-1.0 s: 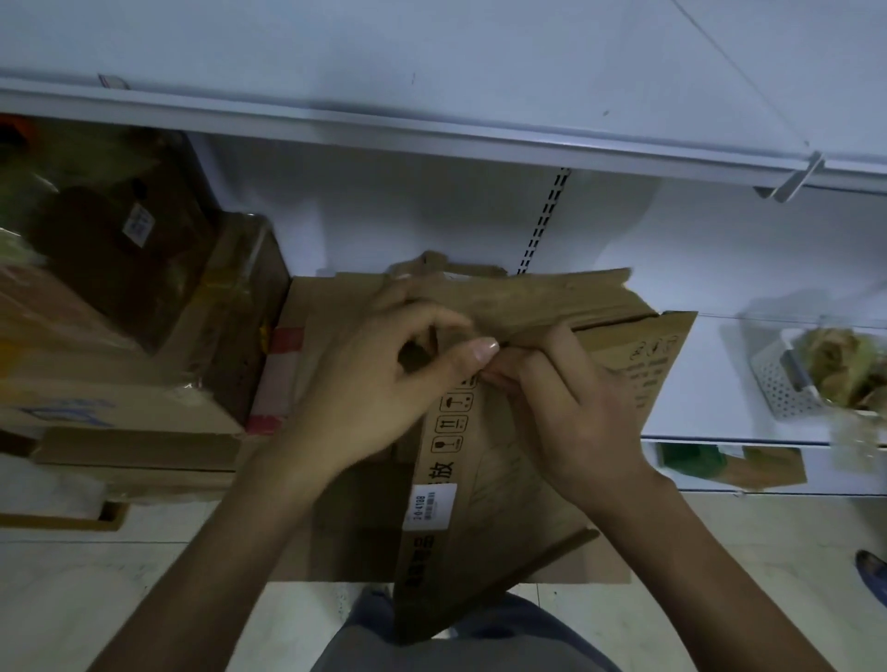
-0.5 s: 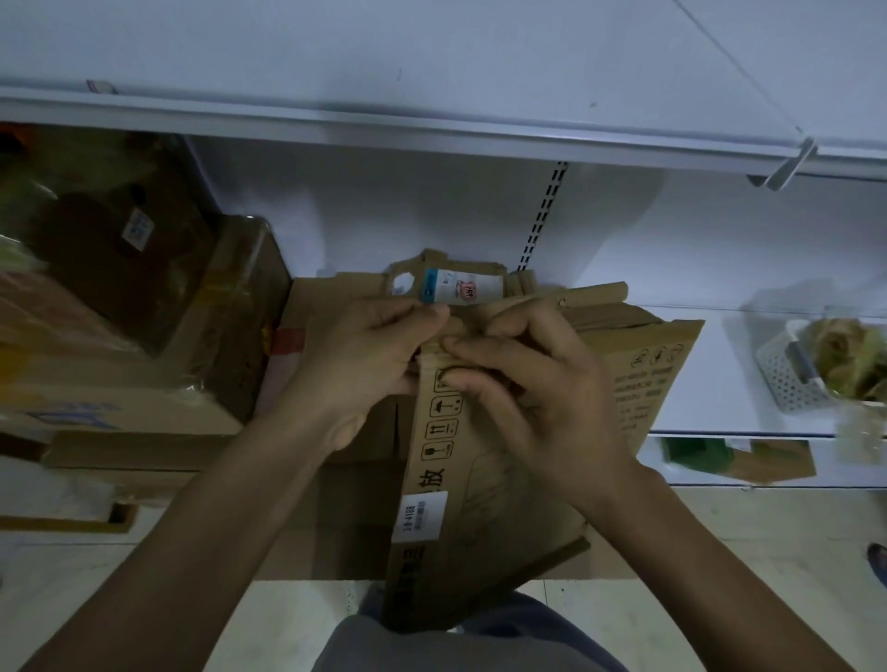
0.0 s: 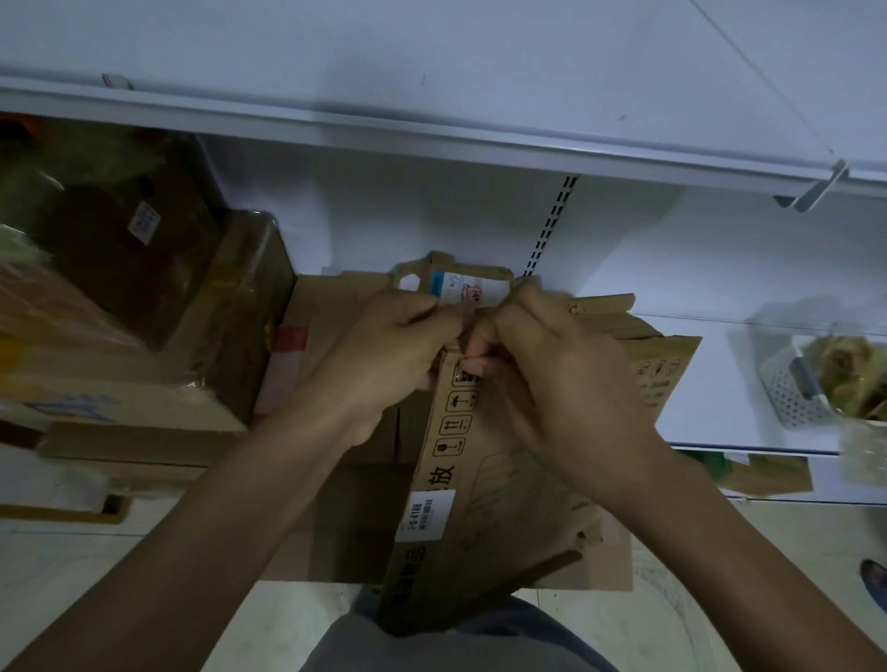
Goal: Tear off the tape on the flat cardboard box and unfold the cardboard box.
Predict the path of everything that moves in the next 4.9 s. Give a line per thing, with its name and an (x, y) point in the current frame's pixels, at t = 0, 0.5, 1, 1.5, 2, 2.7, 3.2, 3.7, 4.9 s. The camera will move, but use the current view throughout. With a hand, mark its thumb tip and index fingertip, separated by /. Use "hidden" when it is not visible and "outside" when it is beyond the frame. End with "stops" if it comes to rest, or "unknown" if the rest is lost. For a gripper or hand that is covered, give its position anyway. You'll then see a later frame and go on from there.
flat brown cardboard box: (524, 450) (535, 435) (529, 441) (574, 319) (567, 368) (579, 382) (576, 389) (577, 382) (601, 444)
left hand: (462, 313)/(478, 340) (451, 352)/(468, 340) (458, 336)/(471, 334) (489, 297)/(509, 307) (516, 437)/(533, 439) (492, 398)/(511, 403) (553, 415)/(556, 440) (424, 326)/(457, 329) (644, 375)/(624, 389)
right hand: (475, 357)/(475, 353) (497, 340)/(519, 328) (502, 371)/(517, 351) (523, 319)/(539, 299) (535, 451)/(522, 433) (543, 417)/(531, 415) (548, 416)/(552, 444) (631, 369)/(616, 395) (706, 404)/(709, 375)

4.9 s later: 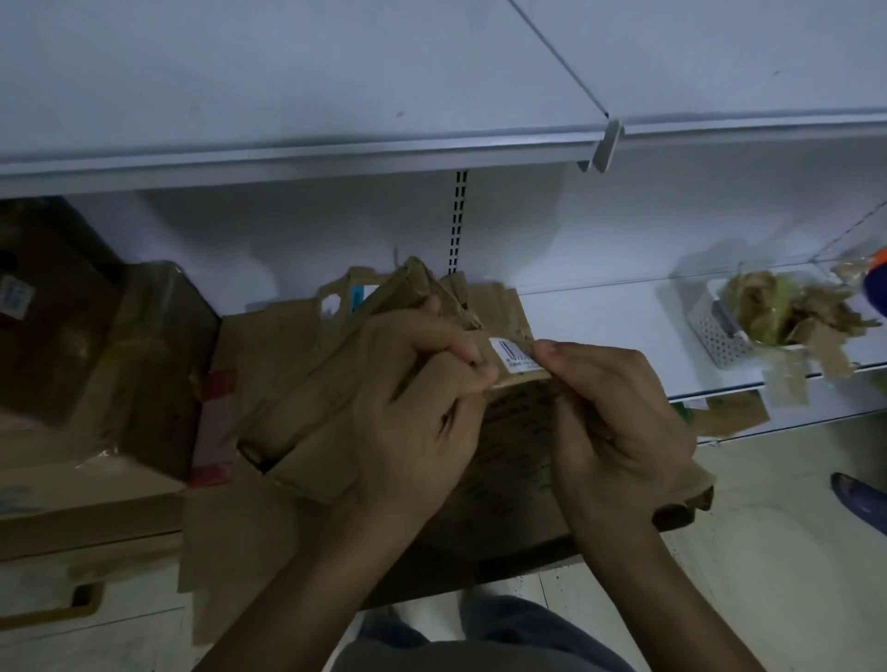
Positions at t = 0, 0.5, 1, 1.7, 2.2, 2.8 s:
flat brown cardboard box: (464, 430) (491, 461) (470, 476) (471, 459) (441, 457) (380, 380)
left hand: (484, 355)/(473, 371) (494, 380)/(448, 382) (468, 420)/(486, 376) (436, 370)/(466, 345) (463, 371)/(482, 337) (328, 466)/(311, 422)
right hand: (561, 369)/(553, 342) (519, 379)/(519, 353) (490, 386)/(486, 335) (455, 390)/(462, 338) (459, 386)/(459, 322) (433, 344)/(456, 310)

